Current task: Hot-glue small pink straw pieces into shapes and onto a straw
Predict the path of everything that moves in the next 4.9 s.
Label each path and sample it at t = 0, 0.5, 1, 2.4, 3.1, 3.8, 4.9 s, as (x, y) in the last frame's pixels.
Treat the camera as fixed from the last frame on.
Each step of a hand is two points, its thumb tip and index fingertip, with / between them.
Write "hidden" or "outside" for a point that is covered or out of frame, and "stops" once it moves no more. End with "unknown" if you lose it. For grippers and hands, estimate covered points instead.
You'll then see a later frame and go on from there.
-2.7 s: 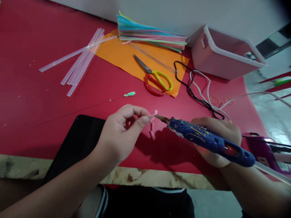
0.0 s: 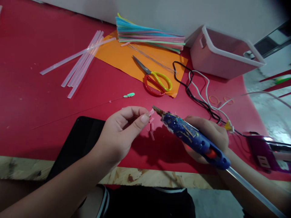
blue hot glue gun: (192, 138) (194, 138) (193, 142) (199, 141) (187, 136) (186, 142) (182, 143)
left hand: (150, 115)/(148, 118) (149, 115)/(147, 118) (151, 115)/(149, 117) (151, 114)/(150, 117) (151, 115)/(149, 117) (154, 116)/(150, 119) (156, 118)/(153, 121)
right hand: (183, 140)/(181, 129) (185, 141)/(182, 130) (184, 138)/(179, 130) (184, 135)/(181, 128) (181, 138)/(177, 130) (181, 140)/(178, 132) (176, 141)/(178, 131)

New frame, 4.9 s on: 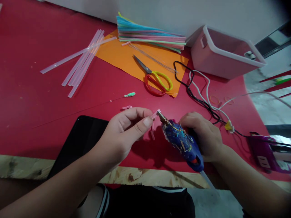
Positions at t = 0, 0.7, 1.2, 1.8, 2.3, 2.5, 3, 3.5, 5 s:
blue hot glue gun: (183, 142) (188, 139) (181, 138) (170, 123) stops
small pink straw piece: (155, 114) (155, 116) (152, 116) (159, 120) (173, 143) (171, 145) (169, 150) (174, 151) (159, 121)
left hand: (156, 117)/(154, 120) (154, 118)/(151, 122) (151, 117)/(150, 120) (155, 120)/(154, 123) (160, 138)/(168, 147) (159, 137)/(167, 146) (157, 142)/(166, 153) (159, 142)/(169, 154) (157, 123)/(152, 125)
right hand: (176, 141)/(179, 131) (178, 140)/(181, 130) (178, 140)/(177, 129) (188, 127)/(174, 116) (170, 151)/(170, 138) (169, 149)/(172, 145) (172, 150)/(170, 152) (184, 145)/(179, 131) (183, 126)/(185, 123)

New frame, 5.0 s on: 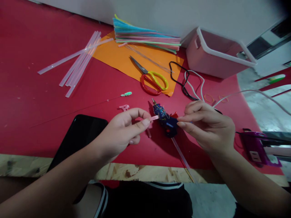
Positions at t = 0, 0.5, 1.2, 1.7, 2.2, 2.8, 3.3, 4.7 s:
small pink straw piece: (154, 119) (127, 109) hidden hidden hidden hidden hidden hidden
left hand: (152, 120)/(147, 123) (122, 111)/(123, 112) (140, 122)/(138, 127) (145, 129)/(142, 134) (151, 128)/(146, 137) (143, 122)/(142, 132) (142, 119)/(143, 128) (145, 123)/(145, 131)
right hand: (177, 123)/(178, 120) (170, 122)/(170, 123) (153, 116)/(148, 121) (157, 126)/(144, 124) (159, 130)/(153, 119) (175, 137)/(167, 140) (165, 143)/(173, 151) (182, 125)/(169, 116)

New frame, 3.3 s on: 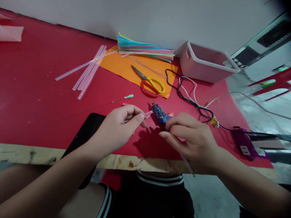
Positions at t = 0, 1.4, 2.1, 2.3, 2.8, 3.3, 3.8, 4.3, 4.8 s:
blue hot glue gun: (161, 117) (163, 119) (190, 122) (188, 127) (186, 129) (186, 129) (187, 130) (190, 128) (186, 129)
left hand: (143, 115)/(144, 122) (146, 119)/(146, 125) (144, 119)/(144, 125) (146, 120)/(145, 127) (146, 122)/(145, 129) (146, 122)/(145, 129) (146, 122)/(144, 130) (147, 121)/(148, 128) (149, 123)/(149, 128)
right hand: (163, 133)/(170, 141) (178, 123)/(166, 115) (179, 124)/(177, 122) (179, 127)/(175, 123) (181, 129)/(176, 125) (182, 129)/(177, 125) (181, 129)/(177, 125) (182, 128)/(177, 122) (180, 129)/(175, 123)

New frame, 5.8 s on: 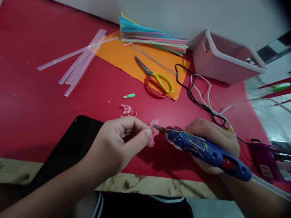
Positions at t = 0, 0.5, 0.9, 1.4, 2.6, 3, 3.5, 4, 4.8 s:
blue hot glue gun: (203, 150) (197, 152) (195, 149) (202, 147) (204, 147) (206, 151) (200, 156) (198, 154) (197, 153)

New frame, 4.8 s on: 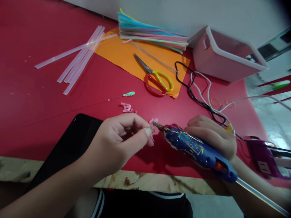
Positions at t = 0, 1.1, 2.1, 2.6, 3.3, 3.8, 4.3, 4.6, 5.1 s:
blue hot glue gun: (196, 150) (197, 154) (169, 130) (175, 127) stops
small pink straw piece: (154, 123) (152, 121) (151, 123) (165, 148) (167, 149) (158, 130) (166, 148) (165, 154) (165, 155)
left hand: (151, 131)/(150, 140) (148, 129)/(146, 138) (148, 129)/(146, 137) (158, 151)/(160, 153) (158, 151)/(159, 156) (153, 134)/(150, 140) (158, 151)/(157, 156) (159, 143)/(162, 150) (162, 156)/(161, 162)
right hand: (188, 142)/(181, 136) (190, 161)/(177, 138) (188, 130)/(176, 117) (161, 160)/(165, 147) (176, 146)/(175, 149) (197, 109)/(191, 101) (172, 150)/(168, 145) (176, 152)/(170, 153) (176, 149)/(168, 155)

